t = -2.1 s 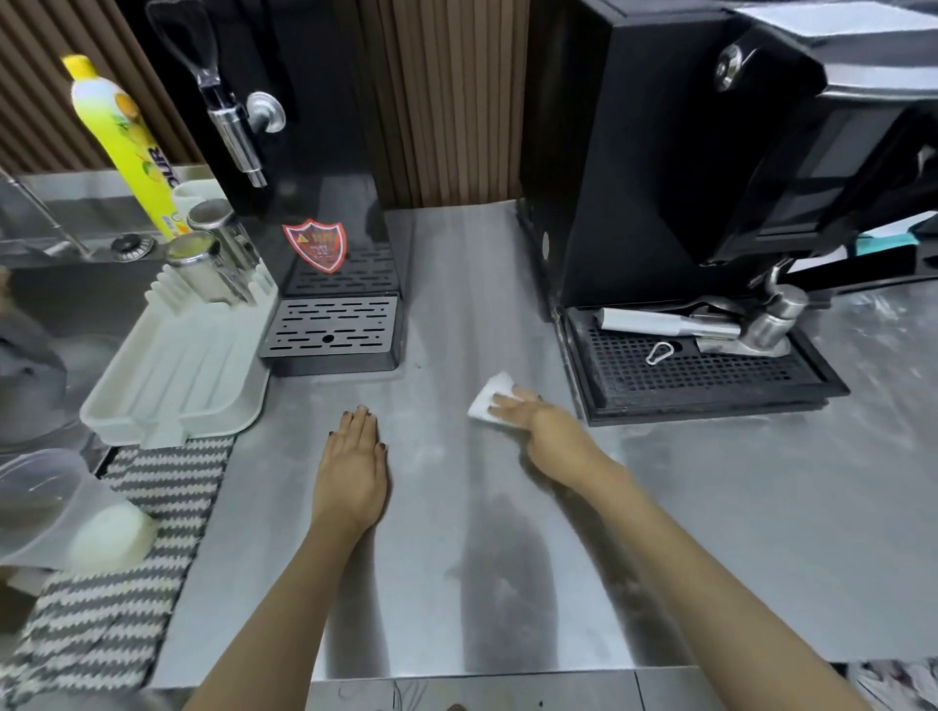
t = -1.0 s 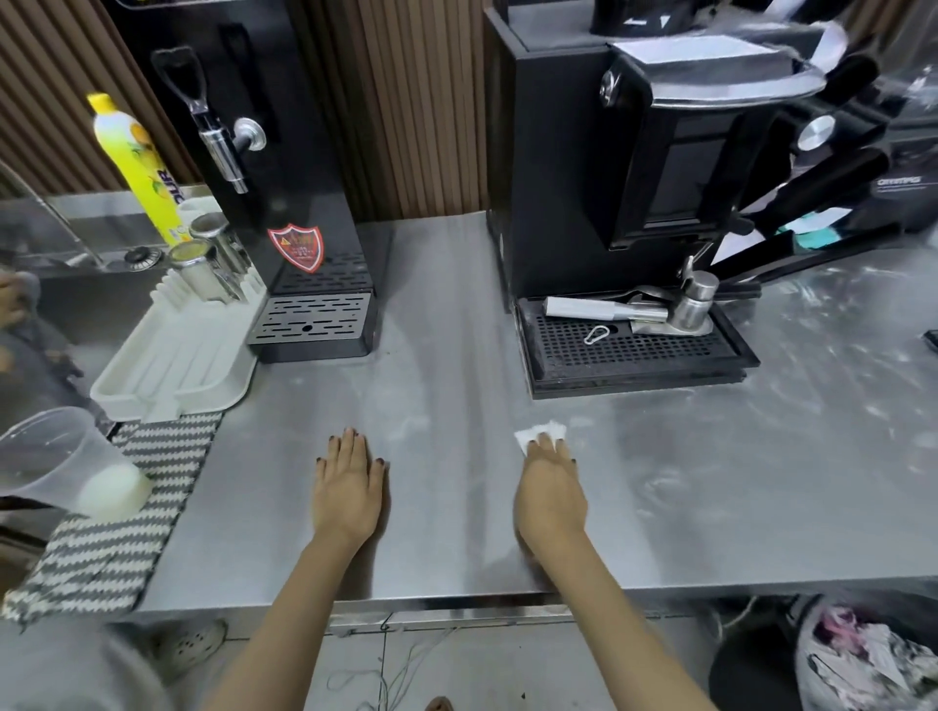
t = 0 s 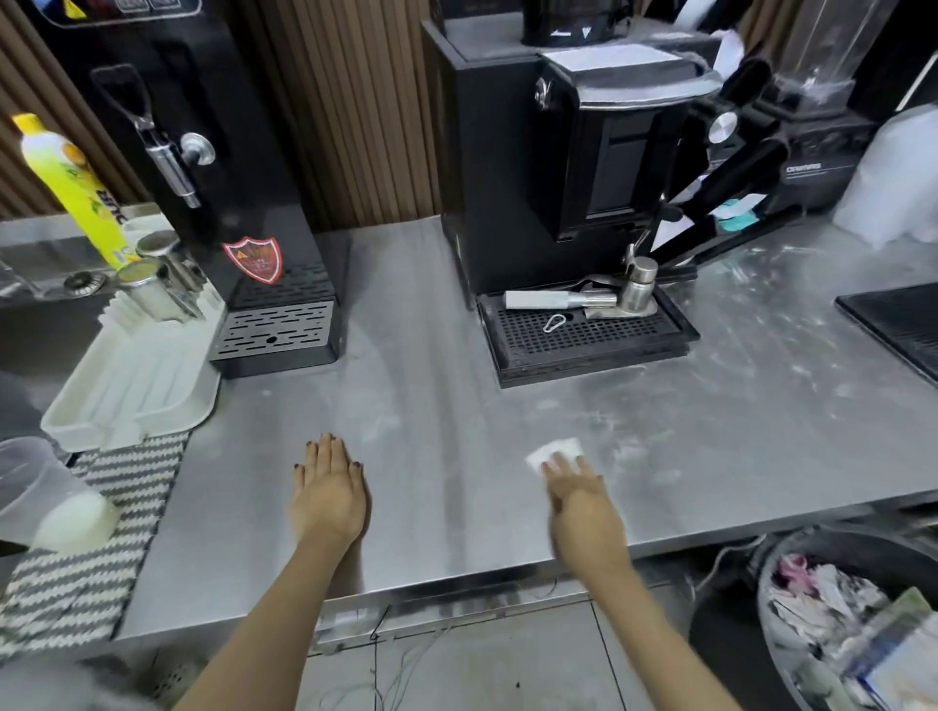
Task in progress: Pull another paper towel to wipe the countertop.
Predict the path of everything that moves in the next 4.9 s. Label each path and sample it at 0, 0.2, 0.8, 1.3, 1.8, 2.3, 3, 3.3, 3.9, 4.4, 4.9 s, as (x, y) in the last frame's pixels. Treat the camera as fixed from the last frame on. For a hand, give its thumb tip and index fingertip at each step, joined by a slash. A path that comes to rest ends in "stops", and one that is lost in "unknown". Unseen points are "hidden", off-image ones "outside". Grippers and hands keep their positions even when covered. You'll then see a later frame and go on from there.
folded white paper towel: (555, 457) (527, 459) (516, 444) (402, 357) (554, 413) (569, 388) (631, 381) (498, 439) (522, 482) (611, 457) (726, 428)
left hand: (347, 461)/(329, 435) (348, 461)/(330, 434) (341, 455)/(337, 453) (333, 429)/(321, 406) (333, 430)/(321, 406) (333, 431)/(323, 408) (454, 422)/(448, 391) (450, 422)/(448, 391) (451, 418)/(451, 411) (548, 440)/(539, 405) (542, 438)/(534, 404)
right hand: (580, 495)/(549, 445) (543, 498)/(517, 471) (534, 505)/(502, 450) (406, 380)/(394, 359) (569, 454)/(571, 433) (577, 410)/(564, 384) (635, 406)/(629, 374) (515, 460)/(489, 434) (541, 548)/(507, 505) (640, 500)/(606, 453) (745, 458)/(715, 418)

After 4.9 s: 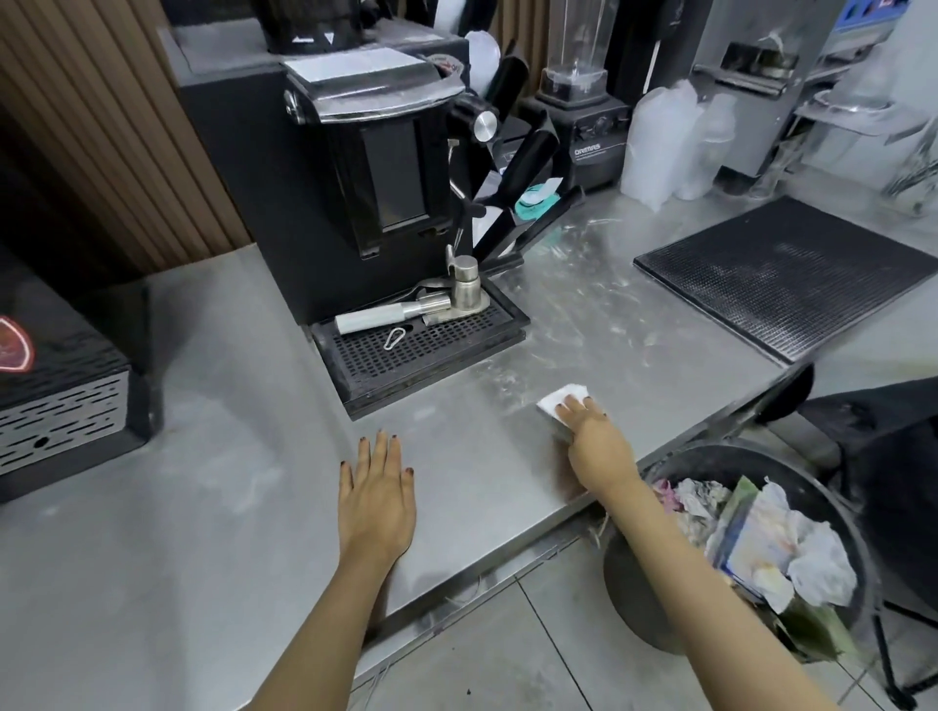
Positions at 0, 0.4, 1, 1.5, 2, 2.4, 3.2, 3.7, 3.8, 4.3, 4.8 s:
folded white paper towel: (564, 403) (503, 441) (421, 419) (436, 442) (482, 465) (585, 384) (524, 391) (509, 383) (502, 361) (495, 363) (486, 374)
left hand: (401, 464)/(388, 429) (391, 464)/(374, 433) (378, 463)/(356, 435) (379, 462)/(355, 432) (385, 462)/(360, 441) (500, 409)/(480, 384) (482, 407)/(458, 382) (482, 408)/(458, 383) (482, 408)/(459, 381) (479, 407)/(458, 381) (471, 411)/(447, 387)
right hand: (583, 428)/(555, 396) (531, 476)/(496, 453) (443, 436)/(411, 416) (453, 459)/(421, 441) (506, 494)/(468, 469) (609, 403)/(578, 375) (539, 415)/(513, 391) (517, 401)/(497, 384) (516, 381)/(494, 366) (512, 378)/(487, 360) (504, 389)/(476, 376)

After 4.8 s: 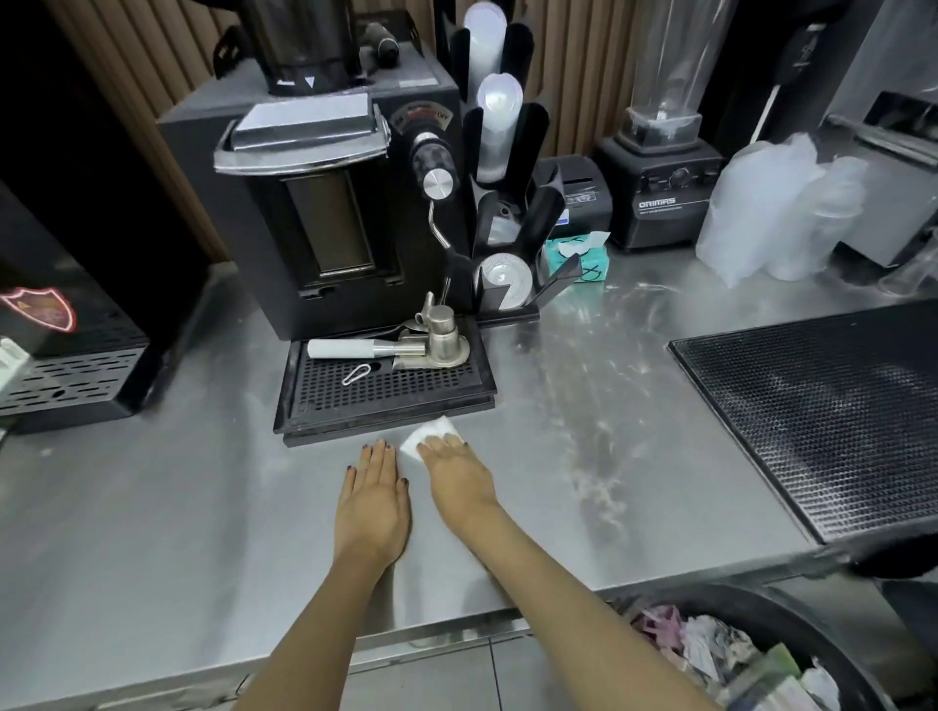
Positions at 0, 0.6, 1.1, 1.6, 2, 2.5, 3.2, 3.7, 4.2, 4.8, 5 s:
folded white paper towel: (429, 437) (435, 431) (492, 450) (538, 497) (631, 477) (704, 422) (670, 305) (620, 315) (647, 275) (596, 290) (568, 319)
left hand: (396, 474)/(386, 439) (397, 474)/(384, 437) (397, 474)/(386, 439) (422, 475)/(412, 458) (534, 460)/(512, 424) (536, 452)/(518, 417) (546, 373)/(529, 353) (548, 368)/(526, 348) stops
right hand: (441, 459)/(422, 436) (441, 449)/(432, 431) (505, 471)/(489, 444) (555, 551)/(521, 508) (645, 507)/(620, 459) (710, 474)/(692, 422) (688, 336)/(661, 305) (648, 334)/(615, 321) (659, 292)/(639, 274) (614, 304)/(590, 288) (592, 330)/(563, 320)

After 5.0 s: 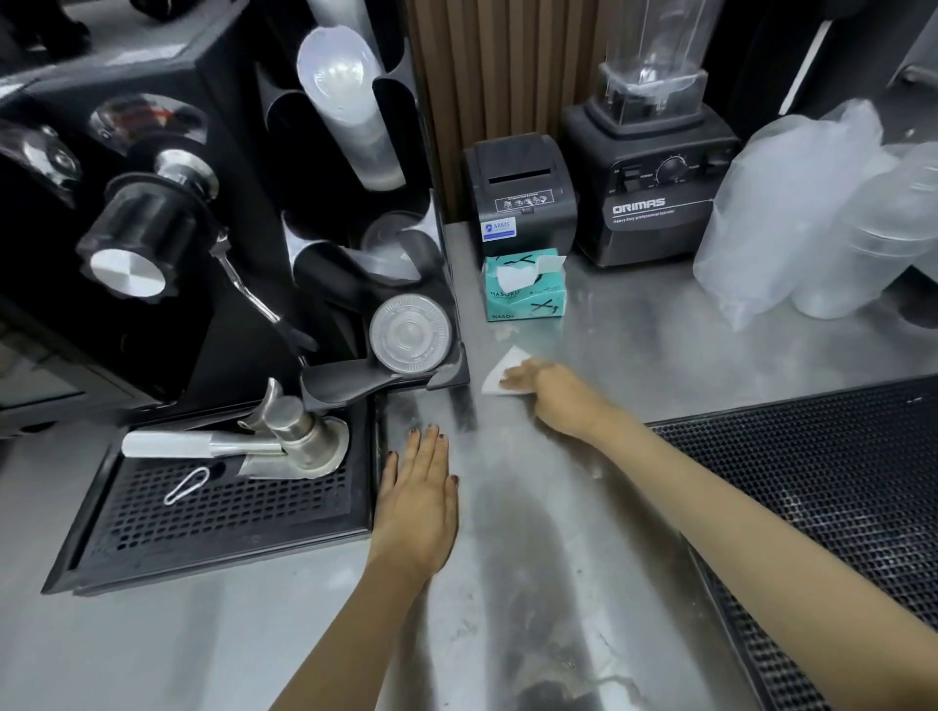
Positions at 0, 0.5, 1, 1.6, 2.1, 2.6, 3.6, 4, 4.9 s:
folded white paper towel: (509, 374) (492, 330) (535, 325) (608, 312) (520, 454) (545, 328) (573, 429) (515, 493) (535, 373)
left hand: (448, 477)/(440, 423) (447, 478)/(441, 424) (448, 476)/(442, 425) (447, 479)/(439, 423) (448, 479)/(440, 424) (448, 479)/(440, 425) (449, 478)/(440, 424) (447, 468)/(440, 425) (387, 610)/(375, 542)
right hand: (539, 391)/(504, 373) (513, 338)/(491, 325) (562, 348)/(526, 325) (624, 337)/(595, 309) (566, 474)/(509, 454) (564, 346)/(538, 321) (606, 475)/(557, 439) (553, 526)/(504, 491) (563, 400)/(524, 369)

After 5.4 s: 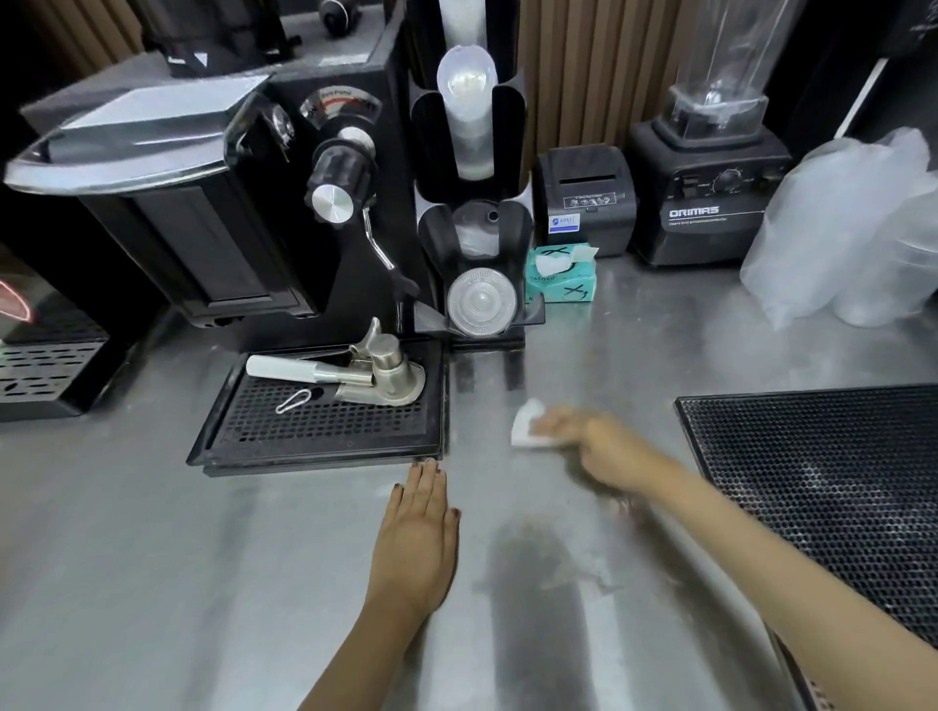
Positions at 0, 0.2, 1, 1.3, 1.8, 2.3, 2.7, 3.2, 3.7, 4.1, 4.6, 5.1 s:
folded white paper towel: (531, 425) (527, 364) (485, 392) (554, 461) (337, 535) (398, 521) (486, 510) (469, 594) (449, 657) (650, 531) (550, 413) (580, 493)
left hand: (451, 507)/(440, 462) (449, 506)/(439, 460) (447, 508)/(439, 460) (384, 518)/(384, 486) (285, 541)/(277, 500) (297, 565)/(317, 500) (312, 545)/(317, 498) (312, 546)/(316, 500) (364, 541)/(367, 543) (471, 560)/(455, 509) (467, 557)/(456, 506) (471, 569)/(458, 507)
right hand: (590, 450)/(530, 426) (555, 389)/(517, 364) (515, 406)/(478, 388) (592, 501)/(546, 458) (357, 563)/(332, 522) (414, 549)/(401, 502) (478, 541)/(479, 493) (470, 649)/(444, 586) outside/(427, 662) (679, 586)/(652, 507) (585, 445)/(533, 409) (650, 533)/(577, 491)

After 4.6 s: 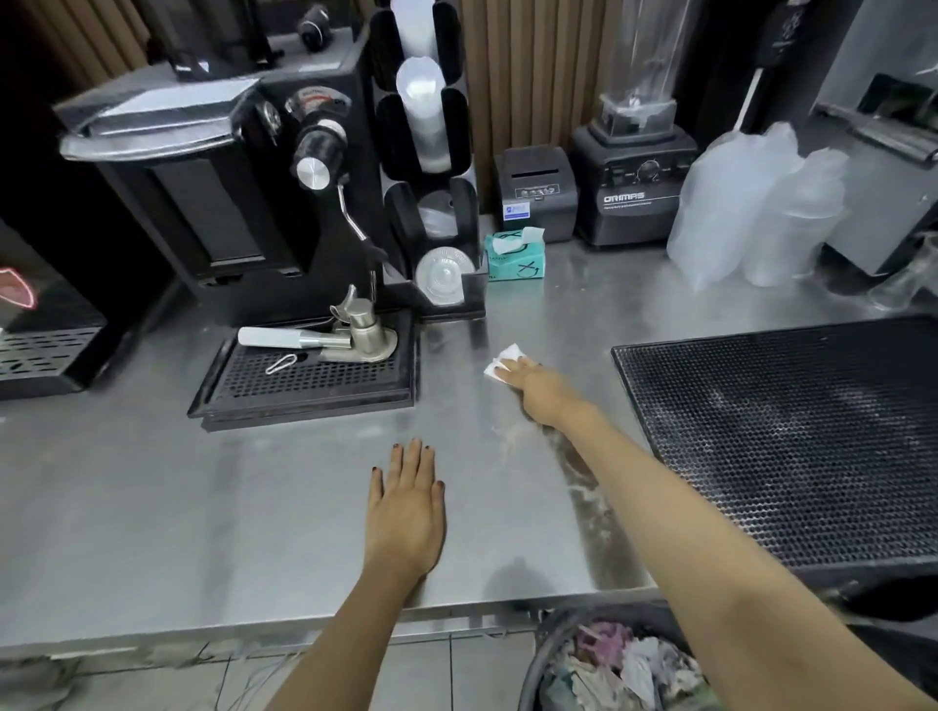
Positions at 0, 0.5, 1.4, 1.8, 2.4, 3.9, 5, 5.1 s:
folded white paper towel: (506, 365) (529, 423) (519, 437) (481, 444) (571, 388) (573, 428) (639, 484) (661, 539)
left hand: (434, 475)/(425, 439) (437, 479)/(427, 440) (434, 480)/(426, 442) (427, 477)/(422, 441) (488, 494)/(458, 461) (475, 499)/(463, 463) stops
right hand: (536, 390)/(492, 363) (587, 451)/(527, 422) (582, 459)/(518, 445) (530, 462)/(473, 456) (604, 413)/(557, 388) (600, 452)/(561, 427) (627, 523)/(636, 484) (655, 582)/(659, 531)

